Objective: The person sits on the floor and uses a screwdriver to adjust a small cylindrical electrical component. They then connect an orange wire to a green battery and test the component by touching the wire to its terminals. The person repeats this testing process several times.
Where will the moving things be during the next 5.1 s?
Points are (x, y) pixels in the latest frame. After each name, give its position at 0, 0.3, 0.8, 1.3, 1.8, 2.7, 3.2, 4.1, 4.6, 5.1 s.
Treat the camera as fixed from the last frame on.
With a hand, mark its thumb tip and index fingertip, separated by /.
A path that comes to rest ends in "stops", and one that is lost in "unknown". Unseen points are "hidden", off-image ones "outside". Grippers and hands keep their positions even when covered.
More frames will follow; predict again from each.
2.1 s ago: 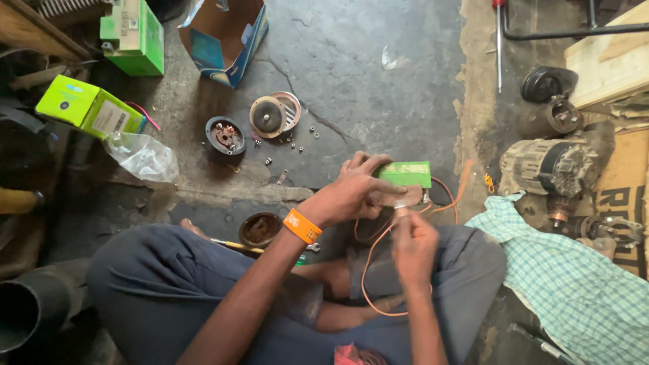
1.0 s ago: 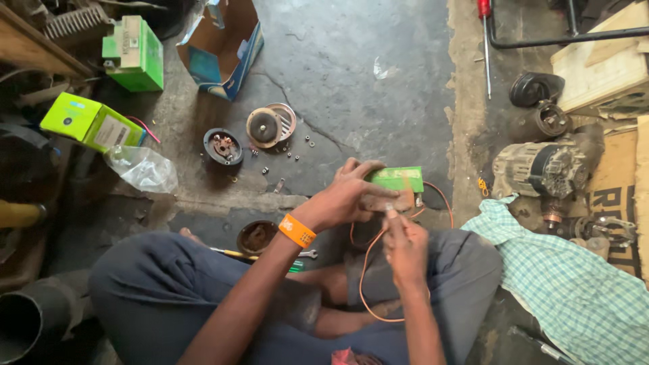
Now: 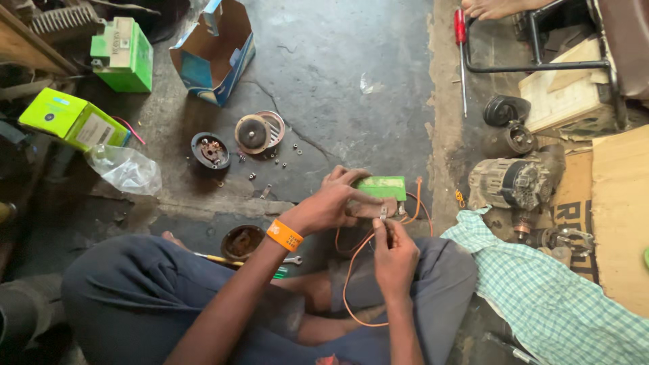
right hand: (380, 223)/(377, 227) (381, 225)/(375, 234) (373, 222)/(367, 237) (374, 225)/(367, 236) (379, 220)/(371, 236) (373, 219)/(368, 236) (371, 219)/(367, 237) (385, 235)/(380, 250) (381, 224)/(371, 236) (376, 222)/(369, 237)

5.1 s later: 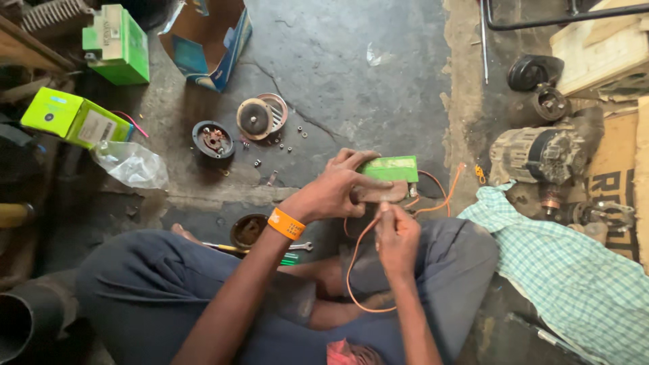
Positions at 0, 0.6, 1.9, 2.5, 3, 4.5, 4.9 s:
orange wire with metal terminal: (358, 243) (357, 241) (345, 247) stops
left hand: (356, 210)/(388, 185) (355, 208)/(387, 184) (359, 206)/(380, 162) (361, 206)/(378, 162) (361, 205)/(378, 161) (365, 205)/(377, 153) (363, 205)/(378, 160)
right hand: (384, 203)/(377, 220) (407, 213)/(391, 211) (384, 204)/(378, 216) (388, 204)/(381, 212) (388, 206)/(384, 219) (395, 205)/(390, 216) (429, 213)/(421, 213)

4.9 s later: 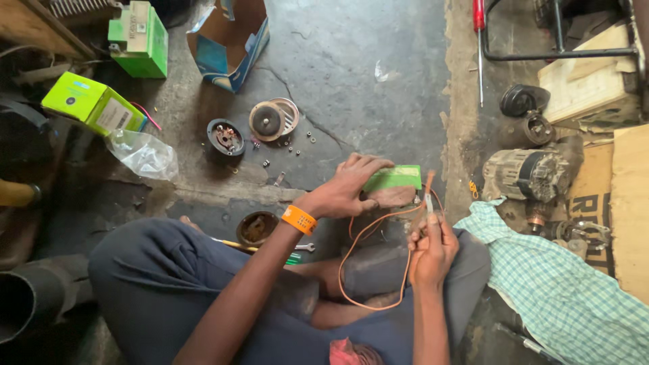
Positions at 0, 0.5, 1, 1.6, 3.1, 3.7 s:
right hand: (435, 218)/(427, 218) (453, 226)/(440, 224) (395, 221)/(401, 211) (379, 228)/(379, 217) (395, 210)/(398, 214) (408, 208)/(411, 212)

